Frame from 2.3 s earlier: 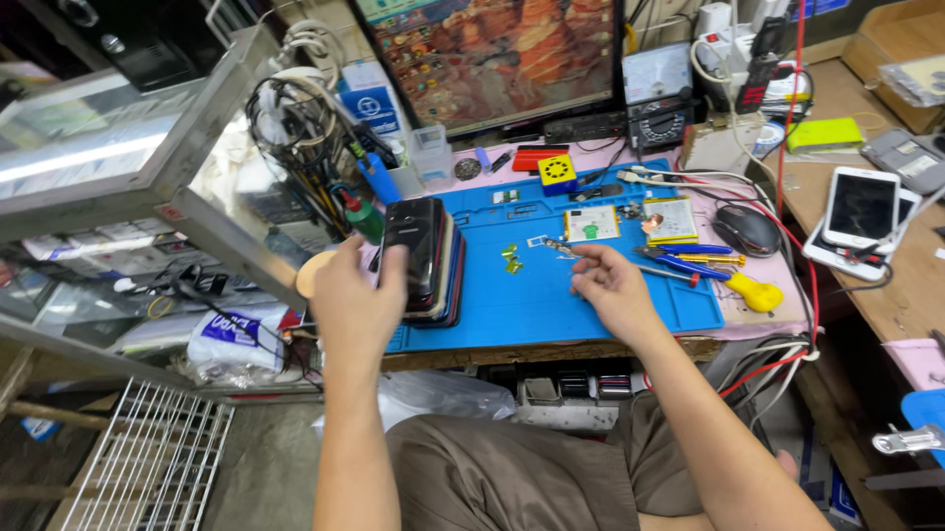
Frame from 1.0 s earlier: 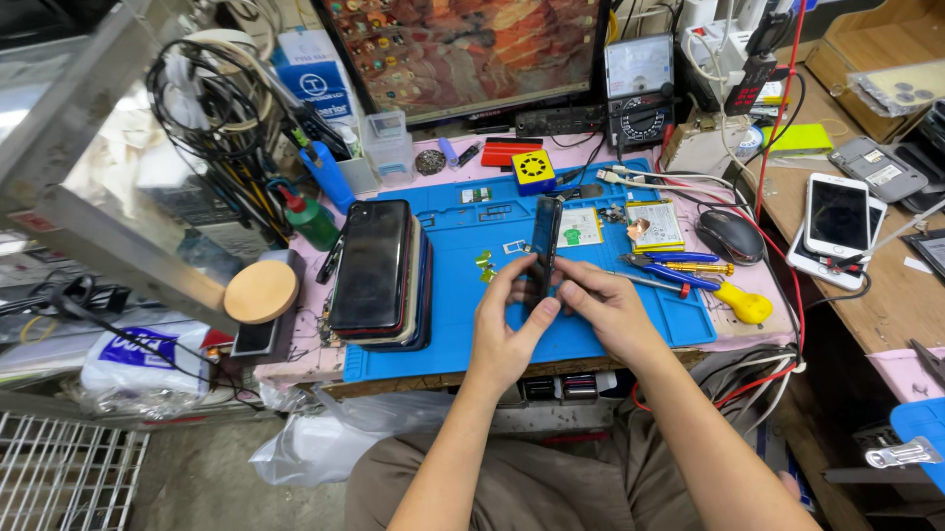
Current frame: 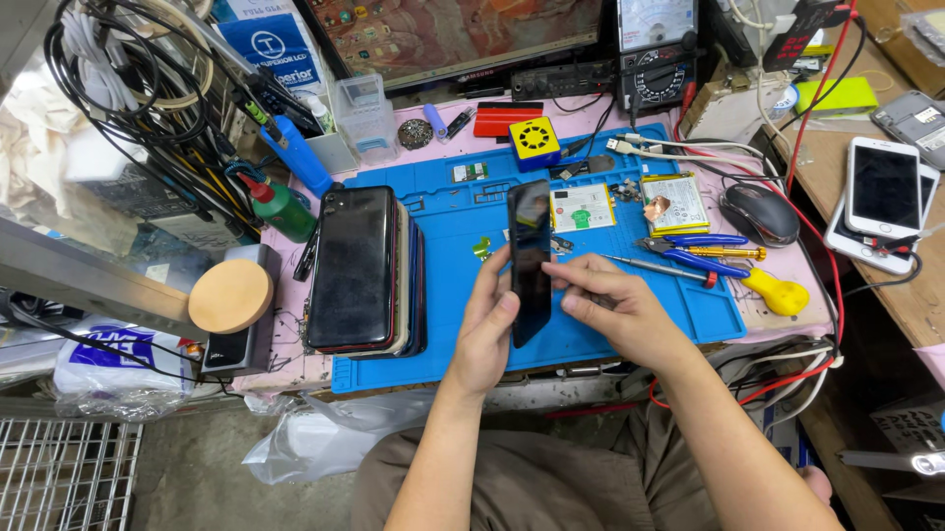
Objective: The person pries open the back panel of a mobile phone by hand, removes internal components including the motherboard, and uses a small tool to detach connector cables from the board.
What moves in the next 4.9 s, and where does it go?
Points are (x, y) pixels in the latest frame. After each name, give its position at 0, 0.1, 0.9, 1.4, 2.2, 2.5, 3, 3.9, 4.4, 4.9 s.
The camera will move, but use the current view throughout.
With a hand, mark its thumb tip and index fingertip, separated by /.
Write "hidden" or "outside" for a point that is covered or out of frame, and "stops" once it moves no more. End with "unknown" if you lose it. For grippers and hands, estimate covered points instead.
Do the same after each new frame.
black Samsung phone body: (530, 263) (525, 261) (539, 268) (513, 278) (488, 286) (488, 287) (538, 275) (524, 257) (509, 257) (517, 253)
black Samsung back panel: hidden hidden hidden (517, 278) (488, 286) (488, 287) hidden hidden hidden hidden
scrap of copper and yellow foil tape: (656, 209) (656, 209) (656, 209) (656, 209) (656, 209) (656, 209) (656, 209) (664, 216) (650, 237) (620, 331)
left hand: (510, 294)/(516, 245) (503, 290)/(510, 244) (509, 280)/(519, 245) (502, 277)/(515, 249) (491, 279)/(521, 256) (484, 274)/(527, 258) (514, 290)/(520, 258) (491, 278)/(496, 244) (479, 279)/(492, 245) (488, 279)/(493, 243)
right hand: (565, 306)/(544, 272) (565, 306)/(545, 273) (576, 318)/(569, 275) (572, 325)/(560, 276) (569, 319)/(555, 285) (570, 317)/(556, 284) (572, 310)/(559, 279) (664, 203)/(671, 187) (686, 233)/(641, 231) (633, 361)/(624, 332)

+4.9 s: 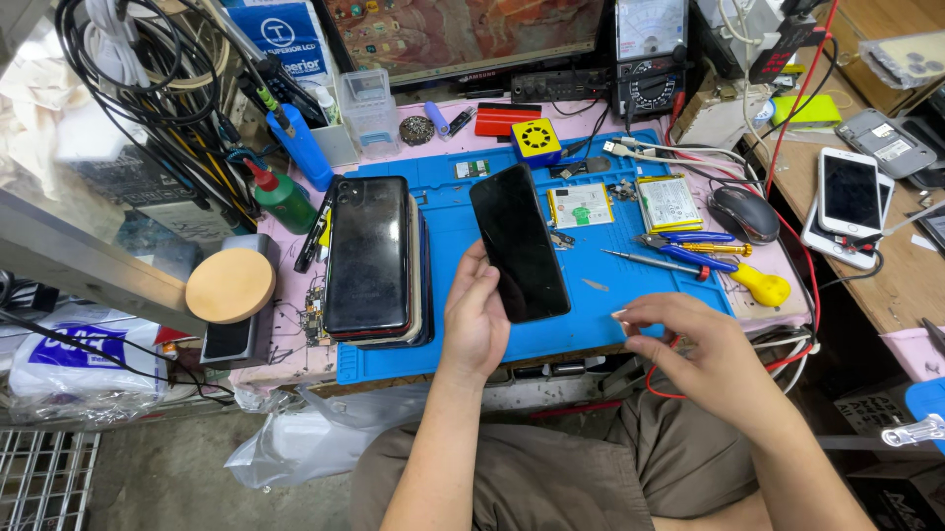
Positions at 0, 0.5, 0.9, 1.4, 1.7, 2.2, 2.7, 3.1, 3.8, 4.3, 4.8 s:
black Samsung phone body: (520, 243) (510, 267) (495, 271) (526, 270) (532, 270) (552, 262) (557, 274) (551, 276) (518, 266) (513, 259) (540, 267)
black Samsung back panel: hidden (510, 267) (495, 271) hidden hidden hidden hidden hidden hidden hidden (546, 267)
left hand: (491, 269)/(496, 234) (497, 267)/(512, 239) (498, 275)/(517, 240) (513, 278)/(516, 246) (517, 277)/(522, 247) (531, 282)/(527, 245) (528, 279)/(529, 240) (518, 275)/(524, 241) (492, 267)/(484, 223) (507, 273)/(485, 219) (578, 327)/(509, 226)
right hand: (633, 346)/(624, 318) outside outside (583, 333)/(580, 291) (566, 280)/(565, 261) (598, 261)/(589, 245) (605, 249)/(606, 208) (585, 271)/(596, 208) (542, 344)/(540, 274) (542, 344)/(540, 275) (570, 335)/(565, 281)

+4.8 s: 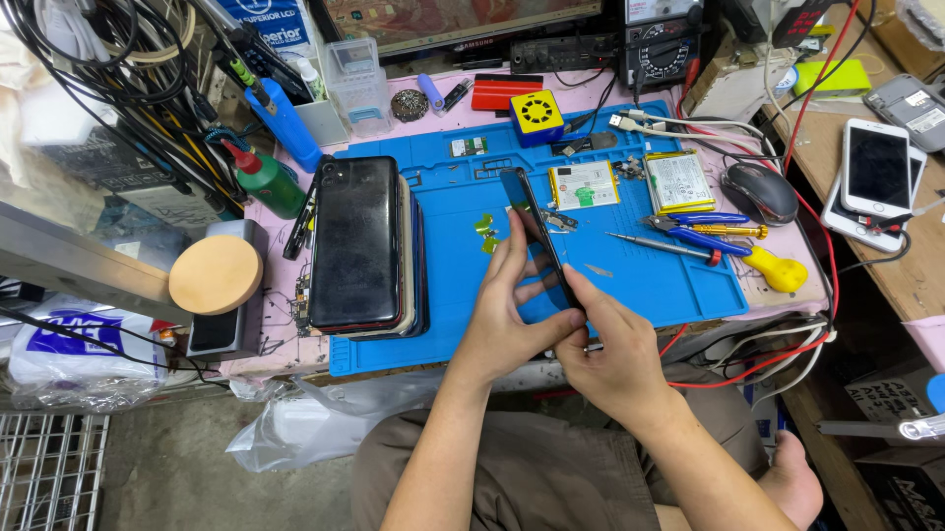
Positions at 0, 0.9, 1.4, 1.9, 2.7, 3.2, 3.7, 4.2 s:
black Samsung phone body: (543, 251) (521, 245) (524, 238) (524, 237) (521, 244) (530, 252) (533, 251) (559, 258)
black Samsung back panel: (549, 251) (528, 245) (531, 237) (532, 237) (533, 243) (539, 252) (545, 251) hidden
left hand: (583, 315)/(510, 207) (569, 303)/(482, 203) (566, 295)/(492, 204) (565, 292)/(492, 206) (574, 300)/(484, 206) (570, 306)/(492, 206) (569, 312)/(495, 204) (587, 322)/(523, 214)
right hand: (575, 323)/(570, 266) (575, 319)/(553, 259) (579, 315)/(562, 258) (580, 309)/(563, 259) (574, 313)/(560, 262) (572, 320)/(554, 259) (586, 313)/(565, 251) (589, 266)/(586, 193)

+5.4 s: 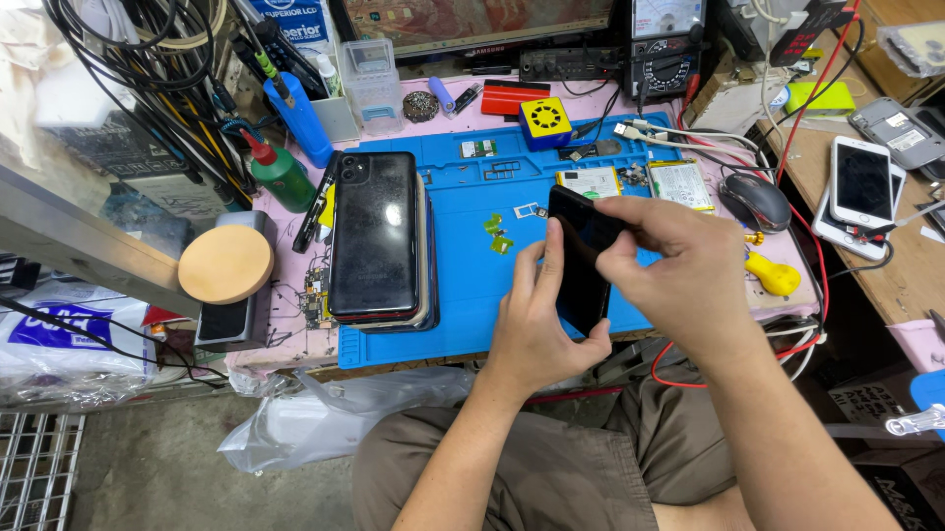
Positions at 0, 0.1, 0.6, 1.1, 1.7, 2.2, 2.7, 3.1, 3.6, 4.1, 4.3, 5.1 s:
black Samsung phone body: (585, 261) (585, 260) (583, 267) (630, 251) (610, 245) (603, 249) (590, 253) (576, 265) (573, 279) (568, 301) (572, 305) (602, 262)
black Samsung back panel: hidden hidden (583, 267) (627, 251) (613, 246) (606, 249) (594, 252) hidden hidden hidden hidden (595, 262)
left hand: (602, 324)/(549, 216) (603, 325)/(555, 215) (556, 329)/(579, 253) (610, 330)/(615, 272) (590, 330)/(594, 266) (574, 317)/(578, 282) (580, 333)/(575, 249) (569, 326)/(570, 244) (569, 328)/(541, 233) (541, 302)/(526, 262) (529, 286)/(518, 248) (597, 346)/(586, 251)
right hand: (619, 236)/(608, 197) (624, 224)/(613, 192) (638, 257)/(582, 250) (665, 256)/(635, 214) (596, 298)/(620, 215) (575, 315)/(626, 214) (586, 325)/(609, 217) (586, 345)/(590, 240) (584, 364)/(579, 261) (588, 387)/(572, 278) (598, 384)/(585, 279) (608, 337)/(607, 242)

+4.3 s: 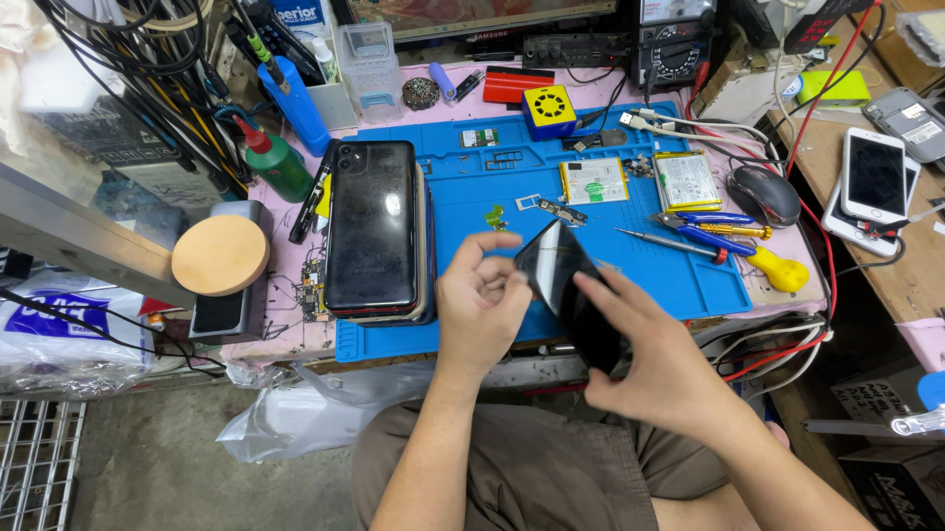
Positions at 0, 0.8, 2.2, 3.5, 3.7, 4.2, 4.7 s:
black Samsung phone body: (573, 296) (604, 253) (633, 248) (586, 250) (575, 238) (562, 229) (574, 244)
black Samsung back panel: hidden (597, 253) (607, 235) (591, 250) (580, 238) (580, 230) (580, 244)
left hand: (529, 278)/(518, 238) (597, 338)/(587, 242) (578, 290)/(587, 248) (589, 259)/(563, 200) (571, 238)/(562, 194) (542, 232)/(554, 215) (542, 226)/(546, 205)
right hand: (598, 377)/(586, 271) (609, 330)/(609, 233) (621, 290)/(610, 235) (604, 312)/(605, 228) (582, 293)/(595, 220) (552, 304)/(586, 234) (587, 294)/(589, 226)

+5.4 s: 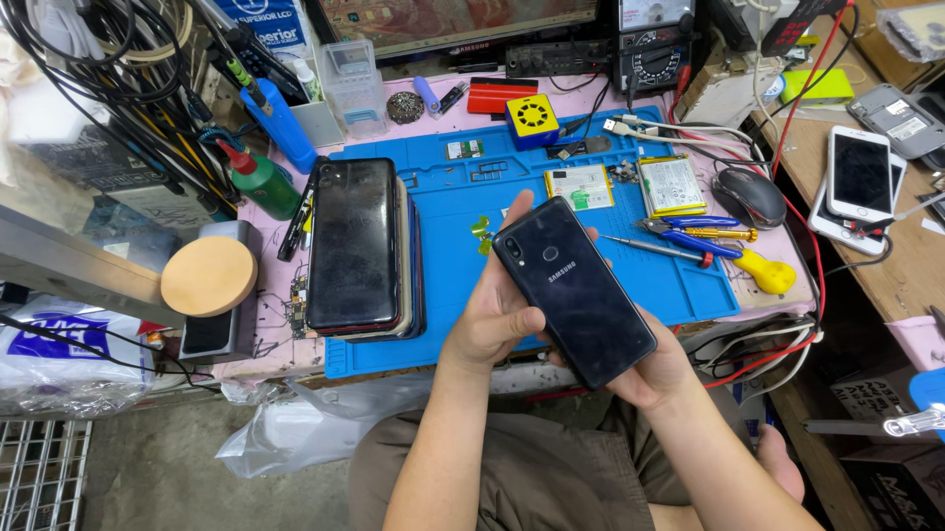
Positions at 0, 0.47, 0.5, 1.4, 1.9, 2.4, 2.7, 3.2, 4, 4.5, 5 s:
black Samsung phone body: (573, 292) (557, 281) (560, 280) (559, 288) (564, 274) (558, 270) (560, 269) (561, 275) (533, 266) (530, 268) (523, 264)
black Samsung back panel: (574, 292) (560, 281) (563, 280) (570, 275) (585, 283) (581, 249) (585, 248) (596, 259) (576, 308) (591, 270) (641, 225)
left hand: (541, 321)/(532, 193) (550, 313)/(515, 193) (554, 311)/(515, 193) (586, 315)/(533, 195) (586, 309)/(524, 189) (581, 317)/(540, 194) (581, 311)/(546, 199) (573, 315)/(513, 197) (560, 291)/(491, 197) (532, 296)/(506, 195) (499, 265)/(518, 212)
right hand: (624, 301)/(573, 287) (636, 304)/(606, 274) (636, 309)/(606, 272) (606, 332)/(590, 284) (611, 311)/(592, 260) (600, 275)/(595, 222) (603, 274)/(599, 218) (638, 248)/(626, 218) (583, 317)/(562, 259) (598, 348)/(575, 266) (680, 224)/(607, 213)

